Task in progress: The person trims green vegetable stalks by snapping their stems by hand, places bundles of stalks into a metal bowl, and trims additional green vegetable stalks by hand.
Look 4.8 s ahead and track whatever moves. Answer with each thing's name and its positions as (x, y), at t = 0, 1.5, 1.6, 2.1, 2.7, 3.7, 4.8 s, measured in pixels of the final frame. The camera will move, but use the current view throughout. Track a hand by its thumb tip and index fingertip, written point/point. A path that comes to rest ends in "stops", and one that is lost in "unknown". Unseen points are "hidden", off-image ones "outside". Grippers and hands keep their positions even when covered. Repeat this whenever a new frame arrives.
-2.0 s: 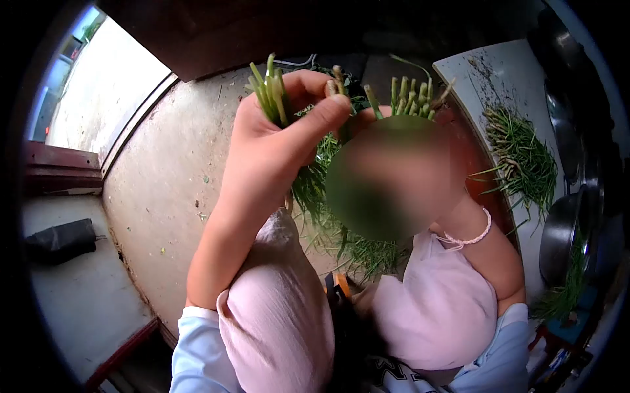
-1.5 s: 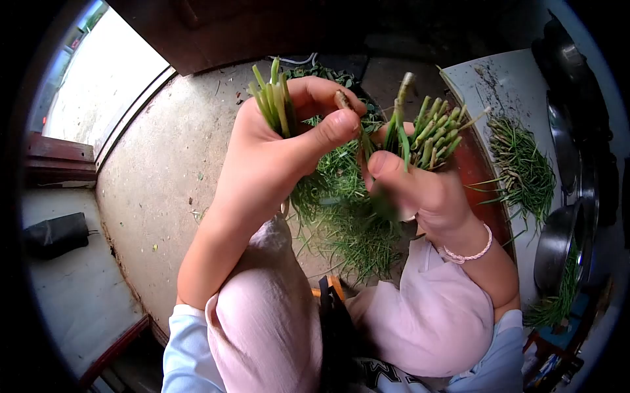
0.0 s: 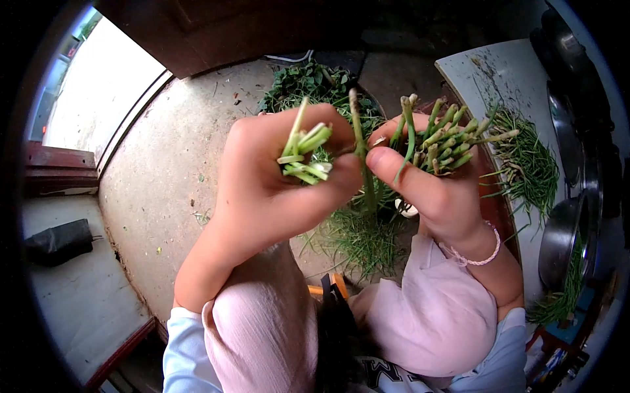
bunch of trimmed green stalks: (303, 157) (248, 94) (265, 87) (279, 146) (305, 160) (289, 117) (188, 147)
bunch of untrimmed green stalks: (443, 144) (439, 168) (444, 165) (440, 157) (439, 149) (419, 138) (441, 136)
left hand: (340, 158)/(333, 152) (286, 87)/(285, 93) (299, 89)/(288, 92) (373, 148)/(356, 146) (343, 132)/(334, 135) (338, 141)/(359, 85) (102, 152)/(138, 115)
right hand: (374, 157)/(377, 148) (375, 185)/(368, 189) (376, 181)/(370, 187) (381, 163)/(371, 163) (385, 151)/(372, 150) (366, 144)/(351, 150) (394, 153)/(376, 139)

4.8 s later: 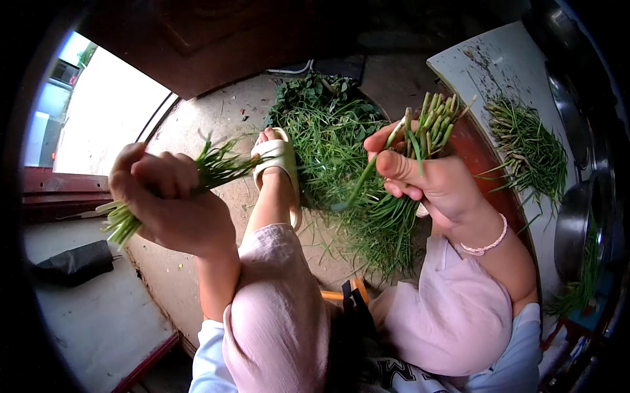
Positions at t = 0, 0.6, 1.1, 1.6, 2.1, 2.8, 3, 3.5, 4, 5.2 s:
bunch of trimmed green stalks: (192, 177) (280, 173) (311, 177) (267, 158) (266, 167) (266, 169) (265, 170) (286, 125) (291, 150) (282, 150)
bunch of untrimmed green stalks: (425, 140) (426, 138) (427, 124) (423, 160) (417, 163) (414, 167) (417, 160) (421, 137) (402, 139) (401, 141)
left hand: (118, 188)/(145, 154) (350, 177)/(342, 169) (348, 194)/(336, 194) (346, 165)/(340, 158) (339, 163)/(327, 165) (328, 152)/(327, 164) (322, 149)/(321, 160) (336, 136)/(333, 113) (295, 114)/(332, 115) (337, 152)/(332, 157)
right hand: (377, 163)/(364, 149) (363, 176)/(365, 160) (386, 139)/(390, 124) (355, 191)/(354, 167) (357, 190)/(365, 186) (352, 167)/(354, 172) (357, 166)/(355, 176) (378, 133)/(359, 161) (354, 153)/(341, 131) (363, 156)/(355, 147)

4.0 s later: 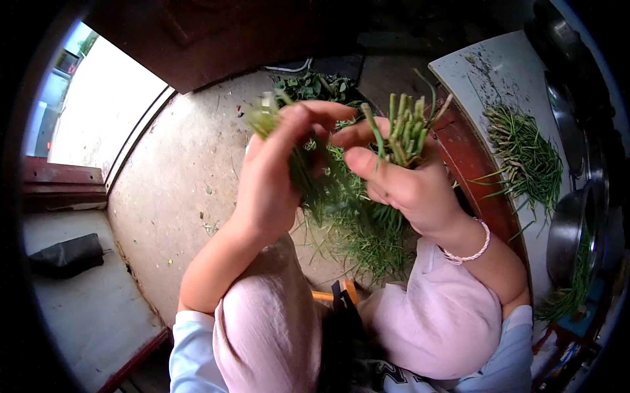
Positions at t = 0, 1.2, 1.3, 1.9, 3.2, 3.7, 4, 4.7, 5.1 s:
bunch of trimmed green stalks: (290, 147) (283, 146) (285, 147) (284, 149) (268, 157) (216, 129) (259, 166) (282, 169) (279, 120)
bunch of untrimmed green stalks: (405, 140) (404, 143) (403, 144) (402, 151) (413, 143) (413, 157) (418, 153) (413, 155) (425, 141)
left hand: (297, 110)/(334, 113) (339, 151)/(334, 156) (340, 151)/(334, 155) (349, 161)/(351, 140) (347, 168)/(335, 154) (265, 108)/(266, 109) (336, 162)/(326, 143) (334, 143)/(324, 148) (305, 118)/(309, 95)
right hand: (356, 153)/(344, 130) (364, 156)/(356, 147) (363, 157)/(357, 145) (371, 169)/(358, 171) (351, 160)/(354, 156) (364, 171)/(365, 178) (366, 170)/(362, 172) (357, 167)/(359, 188) (377, 148)/(360, 176)

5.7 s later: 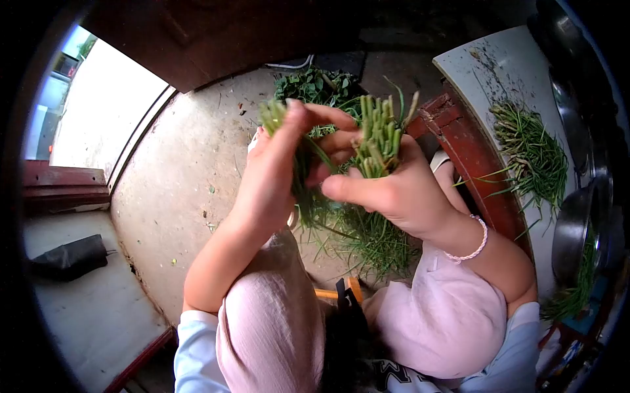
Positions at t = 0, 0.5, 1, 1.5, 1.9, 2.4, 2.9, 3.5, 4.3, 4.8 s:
bunch of trimmed green stalks: (290, 147) (236, 138) (287, 162) (237, 149) (212, 154) (189, 175) (241, 153) (223, 139) (268, 163) (247, 142)
bunch of untrimmed green stalks: (379, 147) (407, 147) (385, 159) (412, 149) (460, 126) (470, 123) (421, 156) (424, 149) (419, 153) (425, 145)
left hand: (295, 104)/(334, 117) (264, 103)/(303, 120) (355, 167)/(354, 149) (276, 122)/(286, 113) (228, 122)/(250, 107) (203, 192)/(224, 169) (289, 157)/(307, 136) (283, 116)/(283, 112) (335, 153)/(336, 156) (299, 115)/(302, 129)
right hand: (332, 172)/(323, 143) (397, 154)/(331, 143) (405, 115)/(335, 149) (412, 96)/(407, 132) (457, 80)/(462, 92) (479, 65)/(456, 68) (348, 194)/(345, 194) (369, 173)/(366, 184) (364, 159)/(361, 185) (378, 149)/(374, 188)

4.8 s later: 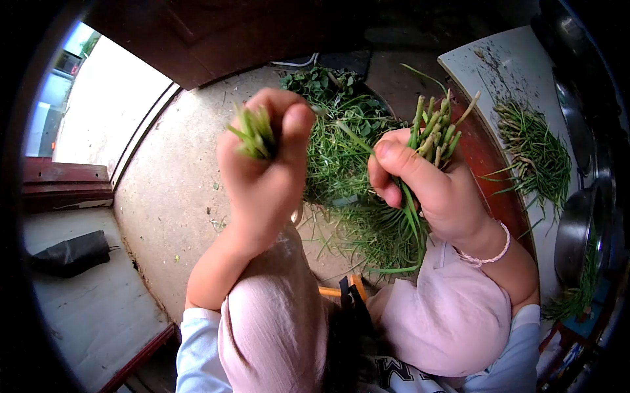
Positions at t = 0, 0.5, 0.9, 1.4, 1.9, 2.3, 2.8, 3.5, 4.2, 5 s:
bunch of trimmed green stalks: (255, 136) (312, 141) (288, 151) (319, 168) (281, 142) (246, 139) (342, 155) (315, 157) (316, 149) (318, 132)
bunch of untrimmed green stalks: (431, 140) (400, 141) (414, 151) (407, 156) (411, 150) (475, 145) (437, 157) (406, 152) (405, 154) (402, 200)
left hand: (308, 110)/(310, 123) (357, 132)/(370, 104) (257, 82)/(309, 70) (377, 183)/(374, 162) (350, 142)/(349, 139) (282, 108)/(295, 92) (383, 165)/(384, 160) (358, 164)/(355, 165) (358, 152)/(357, 157) (284, 117)/(286, 108)
right hand: (386, 143)/(381, 182) (348, 155)/(337, 153) (398, 152)/(365, 145) (388, 204)/(357, 174) (374, 172)/(353, 166) (492, 93)/(474, 87) (397, 175)/(396, 168) (367, 171)/(373, 170) (372, 171)/(373, 174) (382, 179)/(378, 177)

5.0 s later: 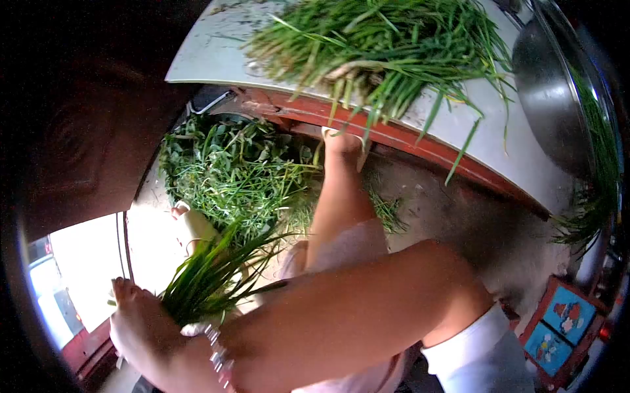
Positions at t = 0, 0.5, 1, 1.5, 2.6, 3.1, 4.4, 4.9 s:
bunch of trimmed green stalks: (117, 293) (102, 301) (111, 317) (111, 307) (114, 299) (120, 298) (123, 286) (127, 295)
bunch of untrimmed green stalks: (202, 283) (120, 262) (117, 276) (113, 255) (115, 262) (111, 260) (116, 274) (132, 258)
left hand: (119, 273)/(121, 259) (104, 285)/(104, 265) (107, 291)/(114, 284) (103, 283)/(112, 293) (114, 280)/(115, 279) (118, 277)/(119, 271) (115, 278)/(130, 255) (98, 278)/(103, 263)
right hand: (138, 316)/(148, 304) (112, 284)/(128, 286) (110, 290)/(119, 285) (116, 270)/(130, 274) (122, 277)/(135, 281) (118, 277)/(133, 280) (119, 289)/(125, 288) (125, 257)/(133, 257)

